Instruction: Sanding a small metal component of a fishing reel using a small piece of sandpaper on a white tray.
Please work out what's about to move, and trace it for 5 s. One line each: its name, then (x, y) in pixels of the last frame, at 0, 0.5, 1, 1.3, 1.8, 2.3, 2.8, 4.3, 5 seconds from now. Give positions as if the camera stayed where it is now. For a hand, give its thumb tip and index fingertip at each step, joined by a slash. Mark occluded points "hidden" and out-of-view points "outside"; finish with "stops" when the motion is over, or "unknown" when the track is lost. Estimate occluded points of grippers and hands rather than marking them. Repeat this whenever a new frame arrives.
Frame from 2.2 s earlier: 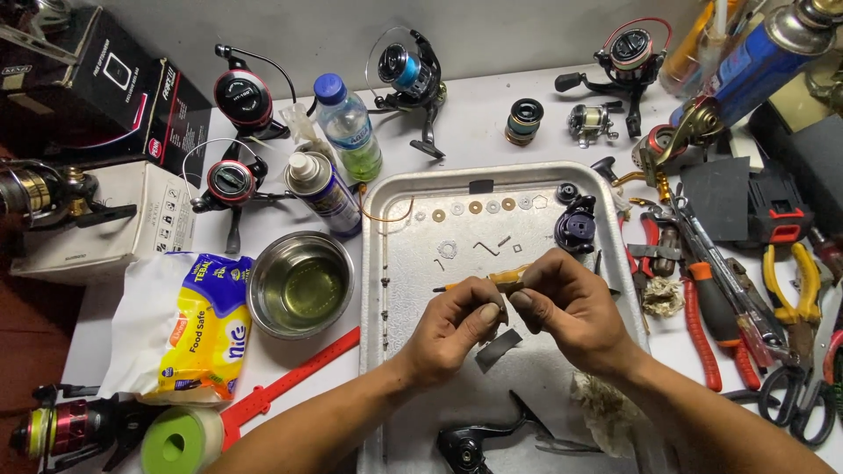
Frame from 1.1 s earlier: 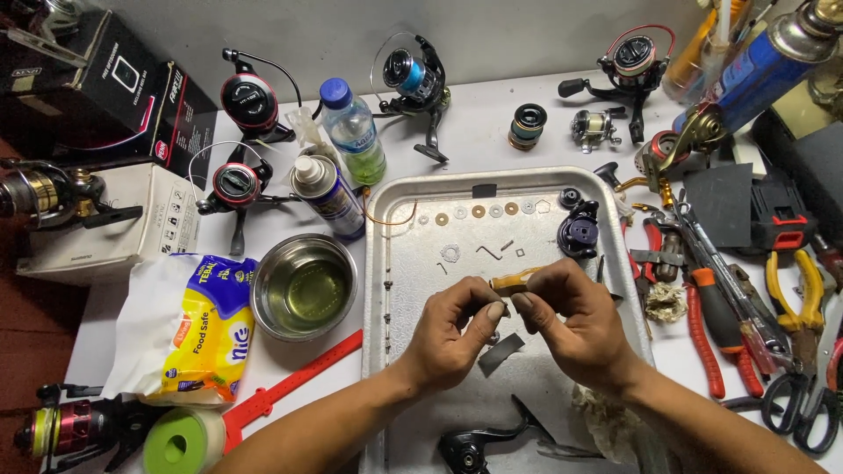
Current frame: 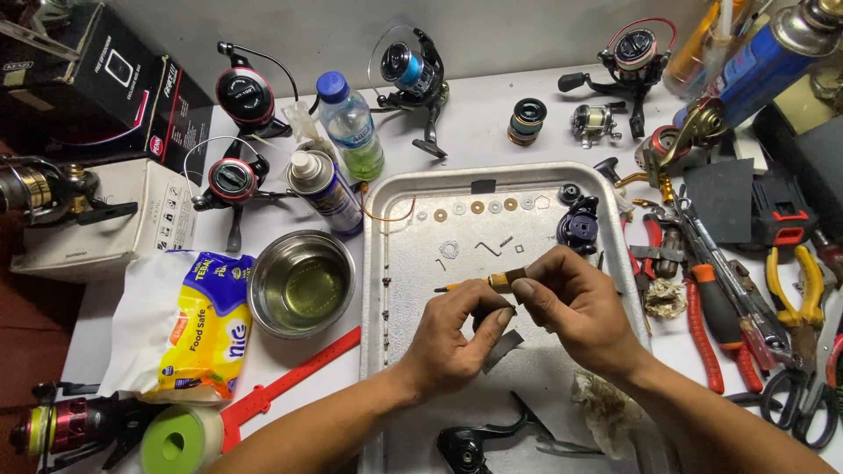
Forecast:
small folded piece of sandpaper: (515, 276) (504, 283) (501, 279) (502, 284) (515, 273) (500, 288) (509, 291) (492, 295) (514, 281)
left hand: (507, 314)/(503, 321) (501, 311)/(507, 308) (501, 306)/(502, 309) (500, 308)/(501, 312) (501, 306)/(499, 312) (502, 314)/(502, 317) (499, 306)/(493, 313) (488, 305)/(491, 314) (495, 310)/(496, 319)
right hand: (519, 289)/(527, 293) (507, 298)/(516, 293) (504, 295)/(510, 295) (504, 298)/(512, 296) (517, 289)/(530, 290) (508, 303)/(518, 298) (517, 302)/(524, 296) (504, 311)/(508, 299) (517, 291)/(518, 286)

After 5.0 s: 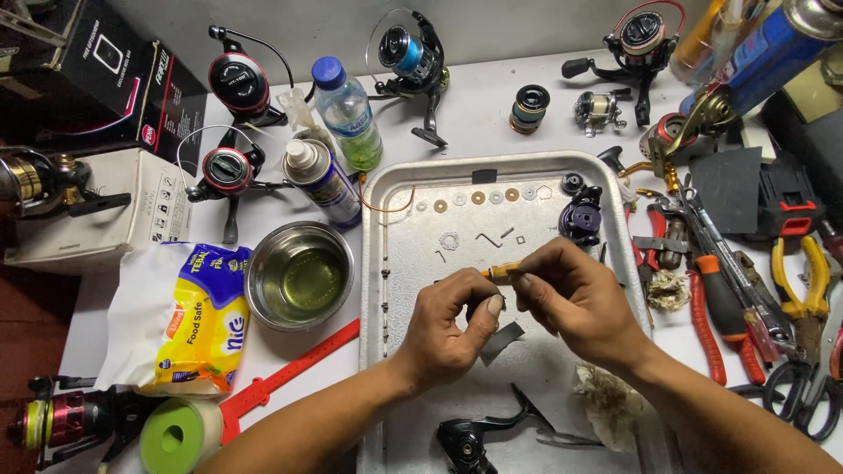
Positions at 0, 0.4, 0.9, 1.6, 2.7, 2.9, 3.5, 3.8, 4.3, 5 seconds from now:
left hand: (496, 304)/(496, 313) (502, 299)/(505, 313) (500, 299)/(506, 311) (506, 299)/(510, 308) (509, 302)/(508, 307) (506, 301)/(508, 306) (510, 303)/(509, 306) (509, 301)/(506, 306) (504, 296)/(509, 294) (506, 296)/(509, 298)
right hand: (518, 285)/(520, 279) (516, 287)/(511, 281) (516, 285)/(513, 284) (517, 295)/(516, 294) (514, 299)/(514, 303) (524, 289)/(525, 290) (516, 297)/(520, 296) (511, 295)/(517, 294) (513, 294)/(523, 297) (508, 289)/(513, 293)

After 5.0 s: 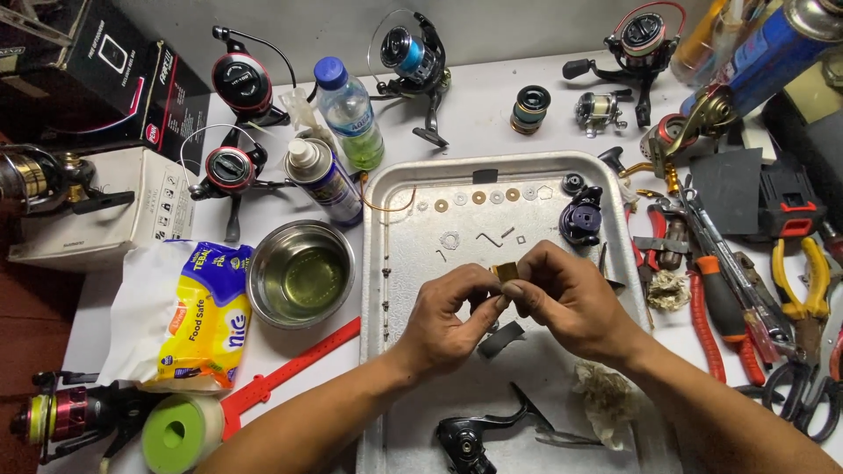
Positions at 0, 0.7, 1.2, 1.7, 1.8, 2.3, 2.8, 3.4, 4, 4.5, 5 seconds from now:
small folded piece of sandpaper: (507, 273) (511, 279) (517, 287) (514, 299) (521, 293) (513, 318) (509, 325) (510, 328) (520, 312) (517, 334) (514, 324)
small metal reel component: hidden hidden (512, 308) (514, 325) (515, 324) (510, 338) (506, 339) (503, 341) (514, 334) stops
left hand: (507, 294)/(510, 296) (510, 298)/(512, 301) (506, 305)/(516, 310) (511, 318)/(521, 331) (510, 319)/(518, 334) (507, 322)/(517, 339) (506, 319)/(513, 339) (506, 323)/(512, 339) (508, 327)/(512, 349) (509, 330)/(510, 351) (509, 333)/(505, 353)
right hand: (509, 287)/(514, 292) (514, 289)/(521, 294) (520, 299)/(526, 299) (514, 310)/(524, 308) (521, 304)/(531, 305) (511, 317)/(517, 312) (507, 330)/(510, 320) (504, 333)/(513, 324) (521, 314)/(526, 310) (511, 341)/(521, 332) (512, 328)/(521, 321)

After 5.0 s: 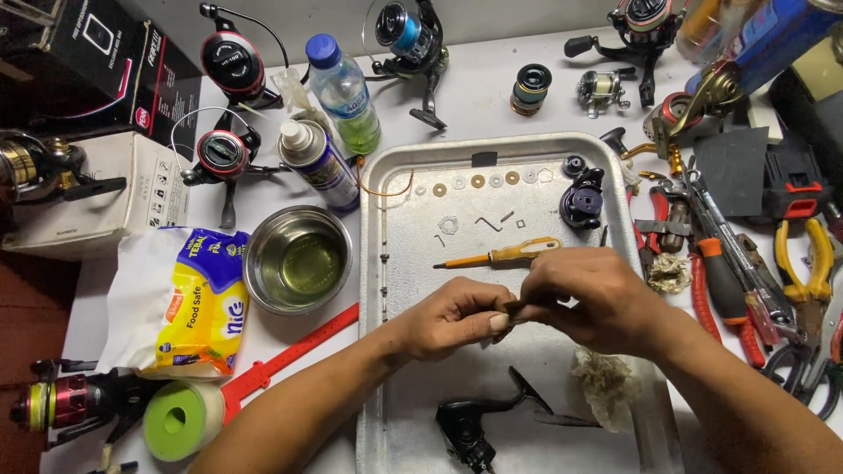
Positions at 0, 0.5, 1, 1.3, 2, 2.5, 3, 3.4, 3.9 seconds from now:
small folded piece of sandpaper: (512, 308) (532, 279) (514, 288) (513, 294) (506, 276) (516, 272) (513, 273) (521, 271) (517, 265)
small metal reel component: (510, 324) (506, 311) (504, 311) (507, 307) (502, 301) (509, 298) stops
left hand: (508, 317)/(504, 337) (501, 305)/(506, 325) (501, 306)/(515, 316) (501, 306)/(516, 313) (504, 296)/(507, 303) (504, 298)/(510, 302) (502, 296)/(509, 301) (502, 291)/(512, 293) (498, 296)/(507, 291)
right hand: (511, 312)/(519, 305) (529, 285)/(535, 285) (509, 298)/(523, 298) (513, 293)/(523, 296) (505, 292)/(521, 295) (517, 287)/(529, 292) (512, 292)/(527, 297) (517, 287)/(527, 290) (516, 285)/(530, 286)

